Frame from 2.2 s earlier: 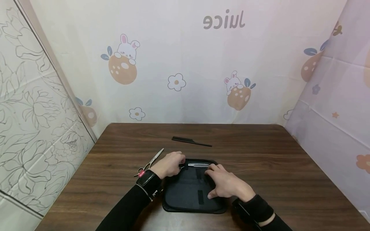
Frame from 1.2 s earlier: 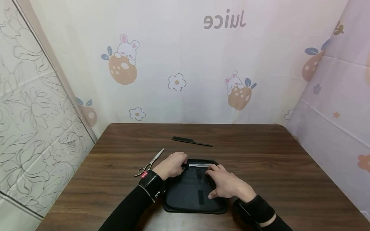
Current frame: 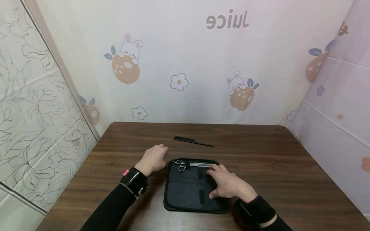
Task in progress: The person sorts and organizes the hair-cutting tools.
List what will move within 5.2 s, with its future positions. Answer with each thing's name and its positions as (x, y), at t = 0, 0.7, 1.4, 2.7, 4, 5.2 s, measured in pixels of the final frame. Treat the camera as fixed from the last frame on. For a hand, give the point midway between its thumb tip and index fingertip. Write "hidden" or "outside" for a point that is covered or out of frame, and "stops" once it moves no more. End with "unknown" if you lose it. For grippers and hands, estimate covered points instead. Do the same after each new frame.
silver hair-cutting scissors: (153, 161) (153, 161) (155, 162) (173, 156) (184, 156) (190, 157)
left hand: (170, 158) (156, 167) (160, 169) (175, 164) (186, 165) (192, 165)
right hand: (212, 186) (213, 187) (213, 187) (213, 187) (213, 186) (205, 166)

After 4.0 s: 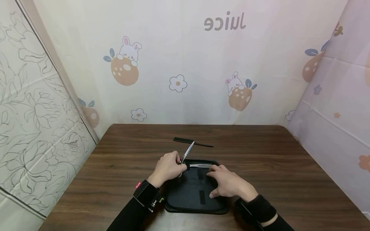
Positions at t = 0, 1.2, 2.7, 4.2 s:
silver hair-cutting scissors: (184, 157) (190, 158) (201, 159) (210, 154)
left hand: (186, 165) (192, 166) (202, 168) (195, 176)
right hand: (214, 186) (205, 166) (208, 157) (217, 152)

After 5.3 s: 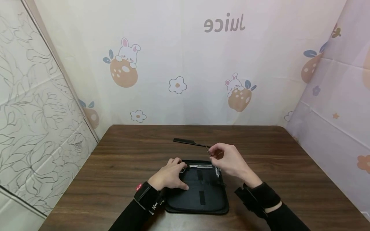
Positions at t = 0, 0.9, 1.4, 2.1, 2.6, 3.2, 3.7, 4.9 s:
silver hair-cutting scissors: (213, 159) (217, 166) (218, 169) (217, 171) (221, 174) (222, 175) (222, 176) (216, 177)
right hand: (216, 157) (220, 168) (221, 171) (222, 173) (225, 175) (226, 177) (223, 178) (221, 178)

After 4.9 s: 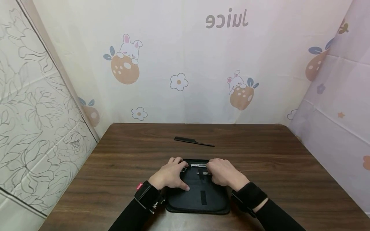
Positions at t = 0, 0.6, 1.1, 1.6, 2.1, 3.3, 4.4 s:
silver hair-cutting scissors: (215, 174) (212, 174) (210, 174) (209, 174) (209, 174) (208, 173) (204, 173)
right hand: (220, 175) (215, 175) (213, 175) (212, 175) (216, 174) (217, 175) (213, 175)

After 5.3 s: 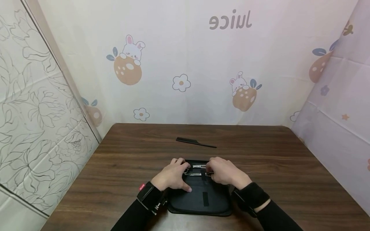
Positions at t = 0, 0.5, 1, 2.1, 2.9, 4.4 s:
right hand: (215, 175) (220, 175) (218, 176) (212, 176) (210, 166) (212, 147)

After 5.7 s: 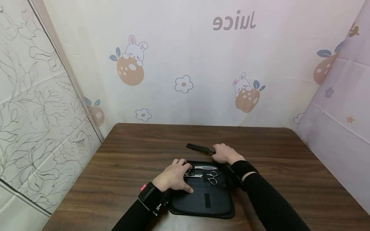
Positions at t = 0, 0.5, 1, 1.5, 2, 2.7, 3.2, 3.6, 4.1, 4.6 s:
black tail comb: (207, 150) (205, 153) (205, 153) (203, 156) (201, 163) (203, 170) (203, 172) stops
left hand: (199, 181) (199, 181) (199, 180) (198, 164) (201, 162) (202, 170) (202, 172) (198, 172) (196, 173) (191, 179)
right hand: (219, 154) (217, 158) (218, 159) (217, 161) (214, 166) (215, 174) (213, 177) (214, 177) (216, 181) (216, 183)

